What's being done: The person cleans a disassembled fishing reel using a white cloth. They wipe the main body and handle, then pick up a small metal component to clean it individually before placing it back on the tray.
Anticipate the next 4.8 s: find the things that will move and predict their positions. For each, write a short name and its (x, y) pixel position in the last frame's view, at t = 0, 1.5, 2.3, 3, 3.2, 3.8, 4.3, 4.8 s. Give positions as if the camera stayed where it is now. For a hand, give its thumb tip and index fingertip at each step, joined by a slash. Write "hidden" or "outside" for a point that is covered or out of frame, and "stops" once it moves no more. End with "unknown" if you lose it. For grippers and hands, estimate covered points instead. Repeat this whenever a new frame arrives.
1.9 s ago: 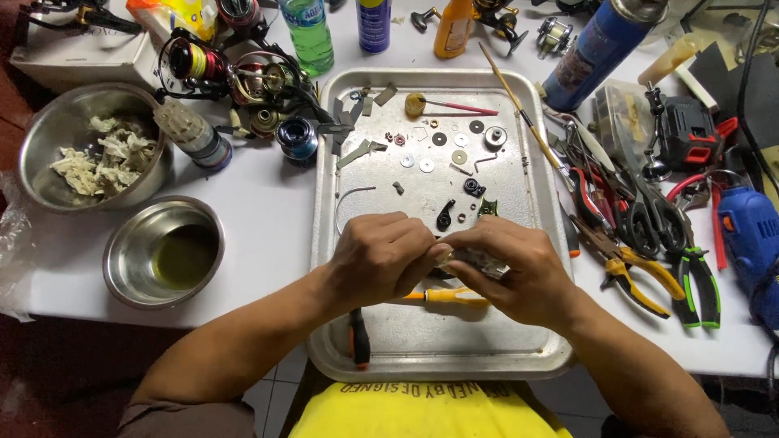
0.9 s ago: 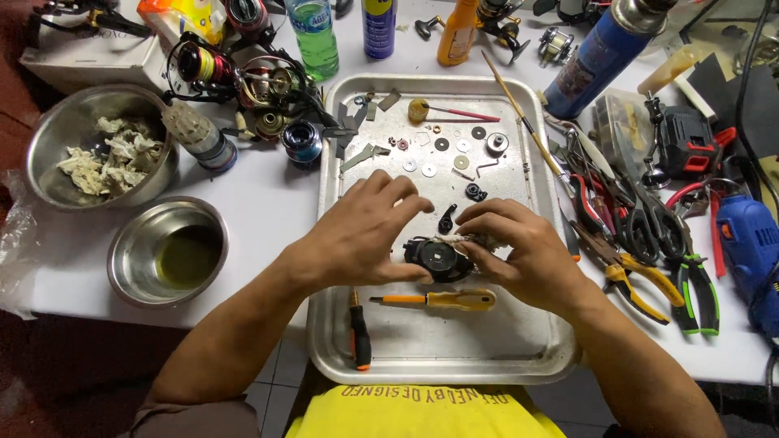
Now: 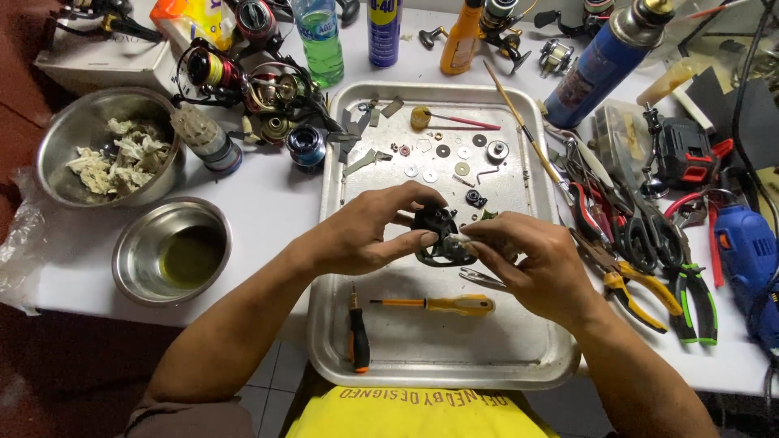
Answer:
black fishing reel rotor: (442, 238) (442, 253) (436, 251) (433, 252) (435, 252) (425, 271) (433, 256) (425, 261)
crumpled white cloth: (477, 247) (486, 261) (480, 253) (484, 256) (478, 259) hidden hidden (480, 284)
left hand: (434, 233)/(448, 202) (445, 238)/(467, 213) (438, 231)/(457, 208) (431, 222)/(458, 207) (438, 230)/(459, 208) (434, 223)/(460, 247) (439, 232)/(459, 214) (424, 215)/(456, 223)
right hand: (471, 242)/(460, 228) (457, 260)/(460, 255) (458, 257)/(455, 248) (454, 258)/(453, 242) (450, 266)/(455, 258) (444, 285)/(440, 285) (449, 266)/(450, 253) (441, 271)/(436, 260)

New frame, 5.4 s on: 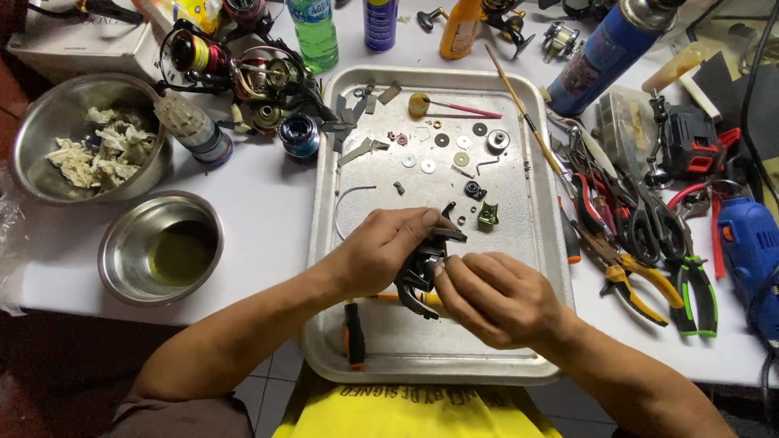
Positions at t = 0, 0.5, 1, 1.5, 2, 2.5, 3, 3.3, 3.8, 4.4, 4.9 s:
black fishing reel rotor: (422, 269) (441, 256) (434, 255) (423, 268) (427, 262) (438, 256) (408, 244) (409, 254) (415, 280) (417, 275) (396, 212)
crumpled white cloth: (478, 273) (475, 263) (471, 263) hidden hidden hidden (501, 260) (485, 249) (472, 263) (460, 265) (449, 267)
left hand: (427, 216)/(458, 235) (450, 250)/(469, 219) (437, 236)/(461, 214) (426, 212)/(460, 230) (427, 214)/(458, 213) (443, 244)/(463, 212) (408, 179)/(457, 199) (401, 186)/(455, 191) (416, 234)/(459, 201) (421, 240)/(458, 202) (367, 163)/(405, 158)
right hand: (442, 283)/(437, 278) (444, 265)/(445, 260) (447, 265)/(446, 258) (446, 281)/(441, 278) (443, 280)/(443, 266) (451, 263)/(447, 267) (477, 252)/(476, 245) (462, 245)/(461, 231) (456, 267)/(456, 255) (451, 266)/(455, 254) (448, 247)/(442, 231)

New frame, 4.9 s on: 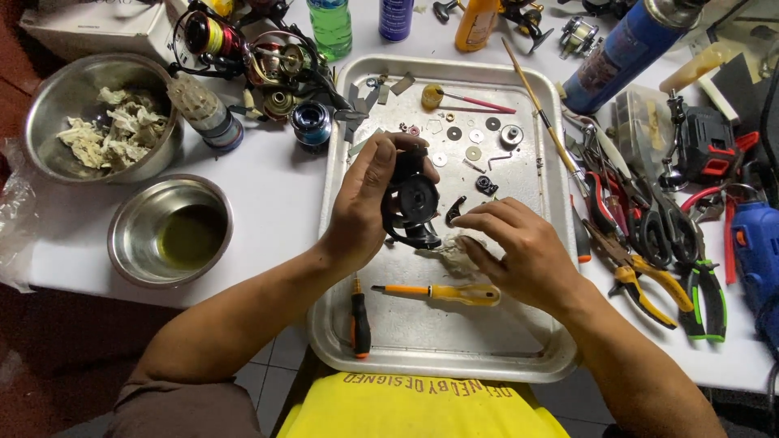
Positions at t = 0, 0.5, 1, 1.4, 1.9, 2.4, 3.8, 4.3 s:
black fishing reel rotor: (410, 200) (448, 209) (458, 204) (466, 202) (471, 206) (485, 204) (481, 232) (475, 235)
left hand: (382, 147)/(421, 144) (433, 199)/(434, 164) (441, 197)/(448, 161) (449, 201)/(451, 152) (474, 234)/(463, 146) (467, 242)/(469, 172) (459, 246)/(476, 187) (450, 234)/(472, 191)
right hand: (459, 237)/(453, 220) (470, 246)/(463, 217) (490, 219)/(466, 217) (501, 216)/(472, 226) (483, 234)/(479, 219) (492, 243)/(501, 181) (507, 273)/(497, 250) (501, 279)/(495, 260)

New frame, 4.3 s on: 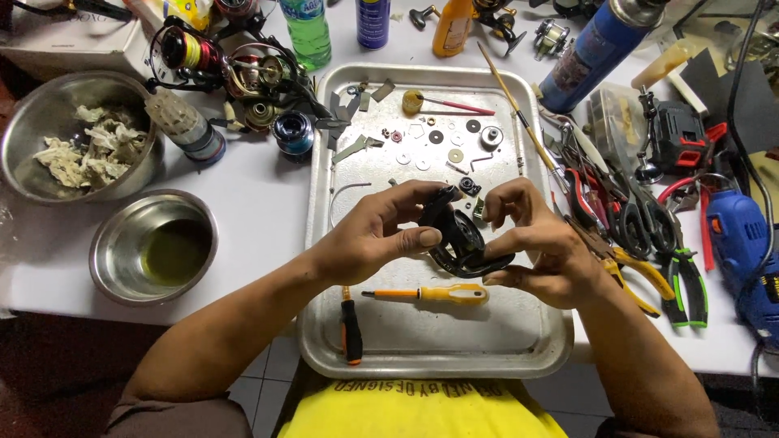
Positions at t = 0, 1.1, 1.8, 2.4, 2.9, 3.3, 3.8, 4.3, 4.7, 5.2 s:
black fishing reel rotor: (458, 236) (448, 220) (447, 252) (461, 257) (466, 255) (450, 220) (440, 207) (452, 213) (455, 207) (462, 208)
left hand: (432, 237)/(452, 193) (441, 244)/(451, 183) (431, 217)/(461, 193) (451, 249)/(461, 189) (457, 261)/(462, 185) (447, 248)/(432, 158) (449, 238)/(420, 170) (424, 204)/(419, 168) (433, 219)/(427, 173) (444, 233)/(443, 186)
right hand: (485, 278)/(478, 260) (464, 238)/(475, 227) (490, 227)/(492, 200) (500, 203)/(488, 211) (460, 251)/(467, 231) (512, 189)/(485, 197) (451, 254)/(462, 195) (476, 226)/(449, 204) (478, 225)/(452, 201) (473, 235)/(449, 197)

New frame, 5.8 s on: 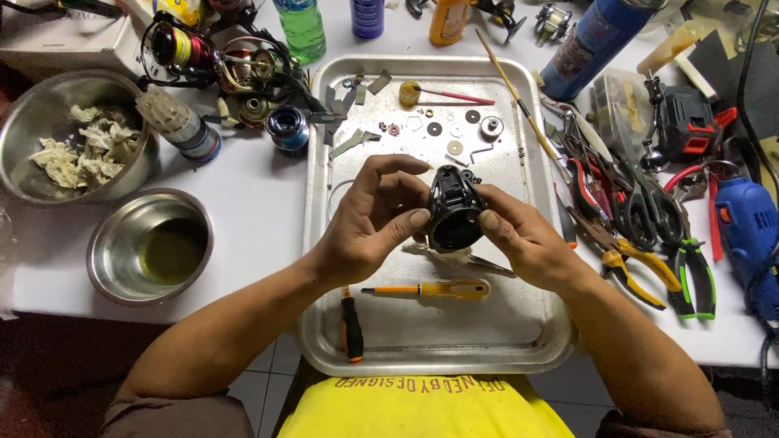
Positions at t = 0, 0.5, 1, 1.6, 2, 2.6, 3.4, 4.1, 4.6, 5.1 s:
black fishing reel rotor: (454, 212) (473, 216) (452, 258) (402, 164) (385, 148) (328, 123) (355, 118) (404, 130) (407, 125) (423, 203)
crumpled white cloth: (444, 255) (444, 255) (444, 255) (444, 255) (436, 255) (487, 237) (491, 172) (519, 41) (551, 31) (493, 86)
left hand: (422, 213)/(425, 165) (453, 255)/(455, 181) (453, 280)/(475, 220) (409, 193)/(387, 133) (387, 171)/(371, 127) (296, 112)/(352, 96) (306, 94)/(382, 121) (380, 97)/(427, 150) (398, 135)/(411, 118) (429, 239)/(430, 179)
right hand: (484, 212)/(447, 199) (501, 187)/(450, 194) (469, 228)/(473, 262) (441, 258)/(423, 233) (442, 258)/(436, 250) (490, 220)/(474, 243) (486, 206)/(462, 209) (522, 164)/(515, 137) (549, 141)/(555, 127) (492, 207)/(491, 192)

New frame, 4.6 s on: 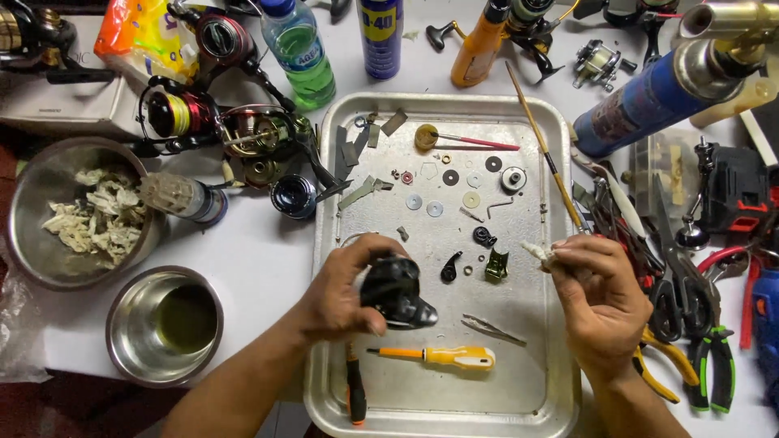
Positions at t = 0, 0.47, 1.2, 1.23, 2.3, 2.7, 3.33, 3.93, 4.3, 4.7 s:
black fishing reel rotor: (394, 293) (416, 343) (427, 372) (428, 372) (420, 364) (375, 370) (424, 362) (293, 299) (331, 286) (422, 357)
crumpled white cloth: (544, 255) (482, 333) (453, 413) (452, 418) (462, 369) (480, 338) (444, 377) (490, 363) (501, 374) (490, 369)
left hand: (381, 330)/(402, 263) (421, 391)/(424, 311) (436, 408)/(428, 346) (437, 411)/(429, 347) (433, 400)/(429, 334) (330, 373)/(410, 325) (432, 404)/(430, 327) (238, 294)/(313, 277) (333, 295)/(326, 261) (434, 406)/(416, 329)
right hand: (554, 266)/(560, 255) (487, 349)/(486, 339) (447, 389)/(444, 391) (446, 393)/(442, 396) (472, 349)/(471, 342) (492, 322)/(499, 315) (451, 363)/(451, 359) (497, 336)/(481, 346) (494, 356)/(482, 329) (447, 387)/(440, 329)

